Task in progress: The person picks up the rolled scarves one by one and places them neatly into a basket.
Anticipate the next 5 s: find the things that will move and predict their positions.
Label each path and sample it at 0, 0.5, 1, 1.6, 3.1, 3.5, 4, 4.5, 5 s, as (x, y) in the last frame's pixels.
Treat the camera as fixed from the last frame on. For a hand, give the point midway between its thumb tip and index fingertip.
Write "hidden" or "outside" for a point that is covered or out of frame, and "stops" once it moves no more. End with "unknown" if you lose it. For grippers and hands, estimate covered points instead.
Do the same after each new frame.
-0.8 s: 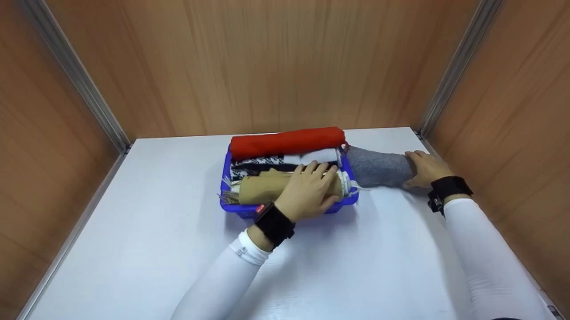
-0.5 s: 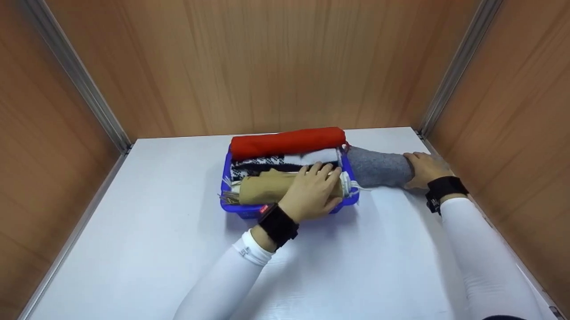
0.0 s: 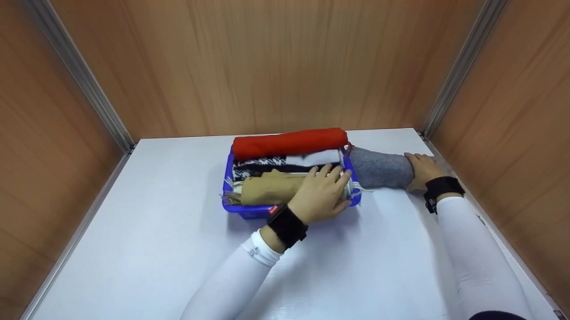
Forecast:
rolled gray scarf: (396, 170) (397, 172) (397, 175) (396, 179) (396, 188) (397, 193) (400, 197) stops
left hand: (346, 187) (355, 191) (366, 196) (375, 200) (392, 207) (385, 202) (384, 198) (385, 200) (387, 204)
right hand: (403, 172) (404, 174) (406, 174) (407, 178) (410, 188) (409, 190) (409, 194) stops

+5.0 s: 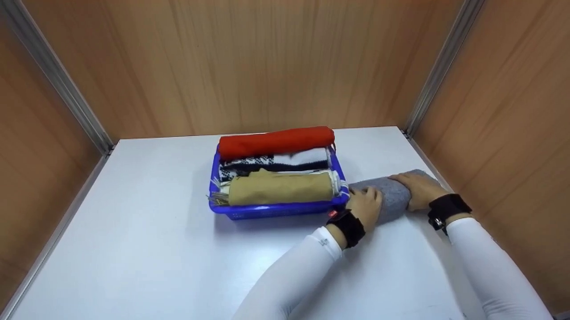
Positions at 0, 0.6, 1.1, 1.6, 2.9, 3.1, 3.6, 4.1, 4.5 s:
rolled gray scarf: (387, 197) (387, 197) (387, 195) (388, 192) (393, 176) (394, 174) (394, 166) (392, 156) (386, 150)
left hand: (374, 201) (371, 200) (373, 193) (377, 191) (386, 177) (388, 175) (390, 168) (390, 162) (382, 156)
right hand: (395, 193) (395, 192) (397, 187) (398, 182) (406, 166) (407, 163) (408, 154) (410, 146) (406, 140)

